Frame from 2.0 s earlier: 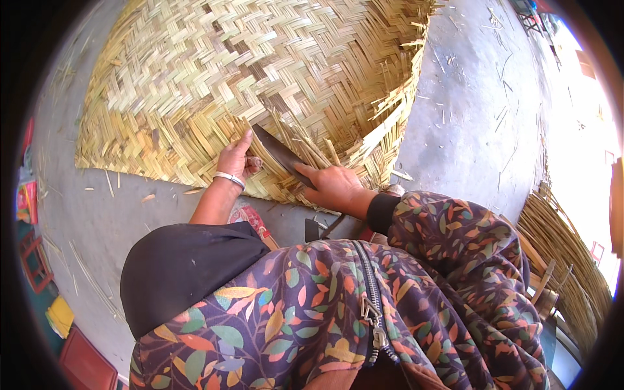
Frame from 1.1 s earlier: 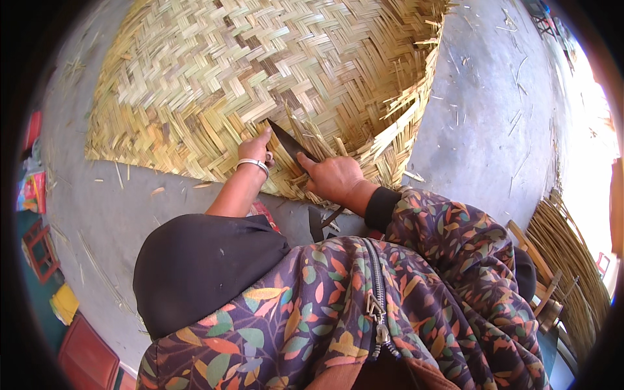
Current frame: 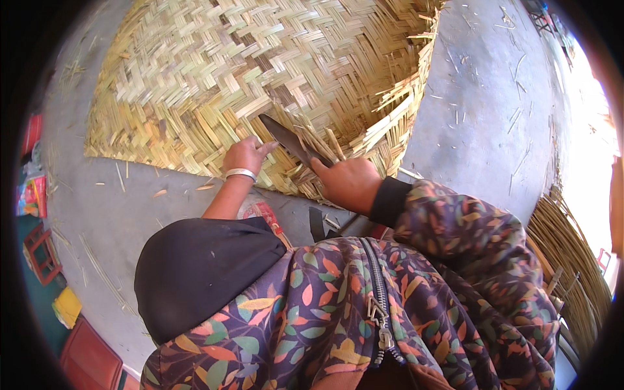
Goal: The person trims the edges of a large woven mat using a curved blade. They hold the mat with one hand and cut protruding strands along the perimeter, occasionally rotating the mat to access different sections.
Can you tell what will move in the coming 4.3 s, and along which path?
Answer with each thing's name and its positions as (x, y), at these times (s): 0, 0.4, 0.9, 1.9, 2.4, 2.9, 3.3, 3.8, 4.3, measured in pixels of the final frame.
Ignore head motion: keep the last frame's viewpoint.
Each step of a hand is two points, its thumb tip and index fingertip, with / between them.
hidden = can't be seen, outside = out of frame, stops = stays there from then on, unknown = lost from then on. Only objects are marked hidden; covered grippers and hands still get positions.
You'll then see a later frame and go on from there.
long curved blade: (294, 144) (333, 131) (334, 139) (317, 160) (314, 153) (303, 149) (304, 148) (302, 148) (311, 149)
left hand: (277, 145)/(254, 155) (269, 130)/(267, 132) (286, 141)/(284, 141) (285, 141)/(286, 145) (279, 141)/(278, 147) (276, 131)/(277, 138) (278, 130)/(277, 137) (284, 133)/(282, 142) (289, 144)/(271, 152)
right hand: (331, 188)/(318, 160) (390, 176)/(361, 144) (382, 179)/(353, 150) (375, 197)/(347, 177) (351, 188)/(339, 170) (324, 180)/(314, 153) (323, 179)/(313, 153) (323, 180)/(311, 150) (342, 188)/(330, 161)

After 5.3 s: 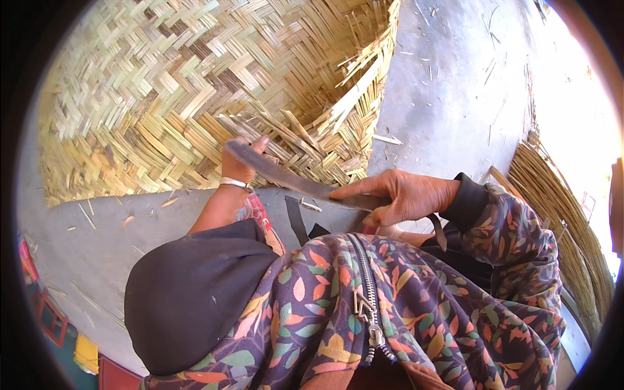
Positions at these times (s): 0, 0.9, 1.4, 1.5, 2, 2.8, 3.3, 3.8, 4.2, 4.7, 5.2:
long curved blade: (300, 184) (296, 147) (287, 140) (286, 140) (288, 139) (337, 141) (340, 149) (318, 204) (313, 192) (311, 149) (307, 147)
left hand: (265, 141)/(254, 147) (247, 130)/(254, 133) (265, 136)/(269, 145) (264, 134)/(267, 142) (268, 140)/(242, 151) (250, 161)/(239, 159) (245, 154)/(236, 152) (274, 129)/(273, 119) (272, 136)/(269, 137) (267, 133)/(262, 144) (254, 124)/(258, 126)
right hand: (370, 218)/(333, 195) (340, 183)/(322, 159) (322, 173)/(303, 147) (321, 174)/(303, 147) (322, 171)/(304, 147) (394, 174)/(369, 151) (394, 186)/(368, 162) (390, 237)/(355, 212) (384, 221)/(349, 203) (355, 183)/(338, 162) (351, 185)/(332, 161)

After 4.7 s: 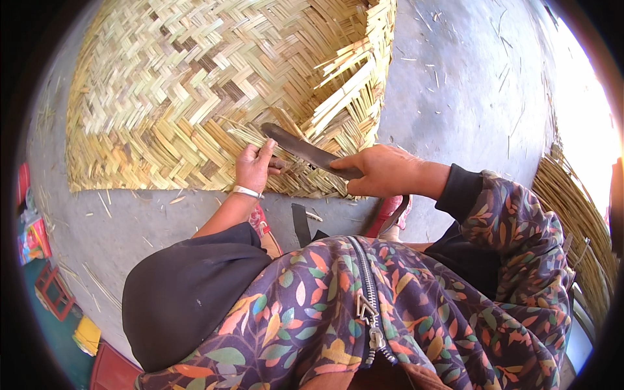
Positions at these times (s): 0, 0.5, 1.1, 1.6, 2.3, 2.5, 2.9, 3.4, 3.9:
long curved blade: (309, 153) (306, 151) (305, 151) (292, 141) (293, 140) (314, 149) (349, 147) (350, 143) (343, 150)
left hand: (272, 140)/(268, 151) (259, 131)/(264, 134) (257, 132)/(264, 135) (272, 141)/(277, 149) (279, 141)/(263, 149) (277, 135)/(259, 145) (291, 147)/(264, 154) (284, 140)/(271, 139) (304, 134)/(297, 133)
right hand: (352, 187)/(337, 167) (350, 190)/(332, 166) (349, 188)/(332, 165) (320, 172)/(304, 148) (323, 172)/(305, 149) (362, 185)/(341, 164) (412, 187)/(386, 161) (405, 183)/(382, 159) (390, 187)/(368, 164)

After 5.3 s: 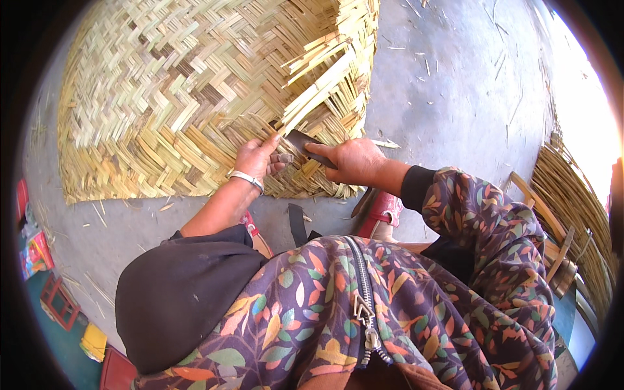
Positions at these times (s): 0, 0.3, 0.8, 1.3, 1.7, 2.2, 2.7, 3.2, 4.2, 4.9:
long curved blade: (304, 143) (304, 143) (305, 142) (305, 142) (303, 142) (318, 145) (375, 158) (327, 171) (270, 146) (124, 111)
left hand: (277, 134)/(275, 139) (278, 133)/(278, 140) (298, 149)/(298, 155) (279, 131)/(281, 137) (293, 188)/(298, 159) (290, 185)/(295, 151) (293, 181)/(296, 148) (294, 201)/(293, 158) (235, 173)/(209, 146) (101, 152)/(87, 162)
right hand: (332, 171)/(313, 147) (332, 173)/(311, 146) (332, 173)/(310, 147) (333, 172)/(310, 147) (333, 171)/(311, 146) (358, 176)/(338, 155) (434, 195)/(408, 175) (382, 146)/(357, 154) (317, 109)/(293, 123) (177, 124)/(161, 113)

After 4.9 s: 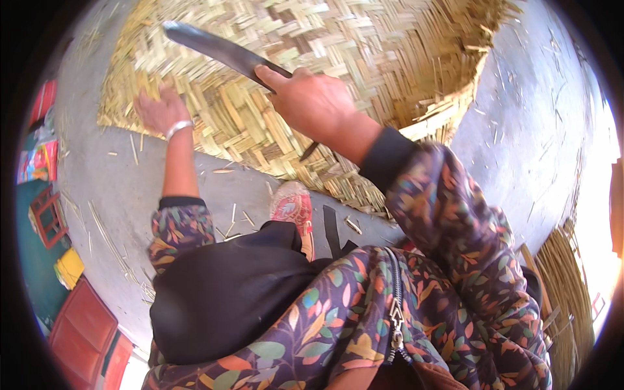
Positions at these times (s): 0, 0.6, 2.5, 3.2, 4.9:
long curved blade: (232, 56) (222, 59) outside outside outside
left hand: (168, 83)/(145, 88) (184, 146)/(173, 145) (440, 85)/(441, 51) (437, 78)/(439, 50) (439, 38)/(430, 10)
right hand: (288, 99)/(272, 78) (261, 91)/(244, 66) (474, 7)/outside (464, 6)/outside (474, 17)/outside

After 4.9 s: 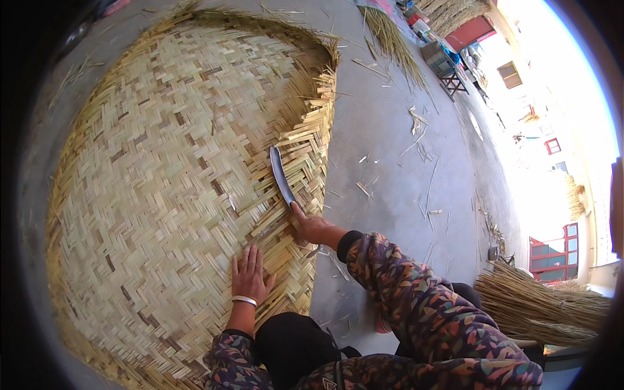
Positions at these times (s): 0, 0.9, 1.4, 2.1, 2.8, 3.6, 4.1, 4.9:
long curved blade: (283, 182) (364, 156) (367, 144) (302, 118) (308, 114) (304, 112) (205, 144) (303, 373)
left hand: (272, 276)/(258, 250) (273, 274)/(259, 251) (271, 279)/(258, 255) (268, 280)/(258, 258) (277, 273)/(265, 255) (274, 267)/(262, 249) outside (247, 372)/(249, 371)
right hand: (299, 232)/(293, 202) (383, 221)/(377, 211) (365, 174)/(367, 151) (312, 157)/(310, 131) (317, 161)/(319, 160) (301, 148)/(308, 151) (252, 132)/(227, 129) (320, 337)/(302, 351)

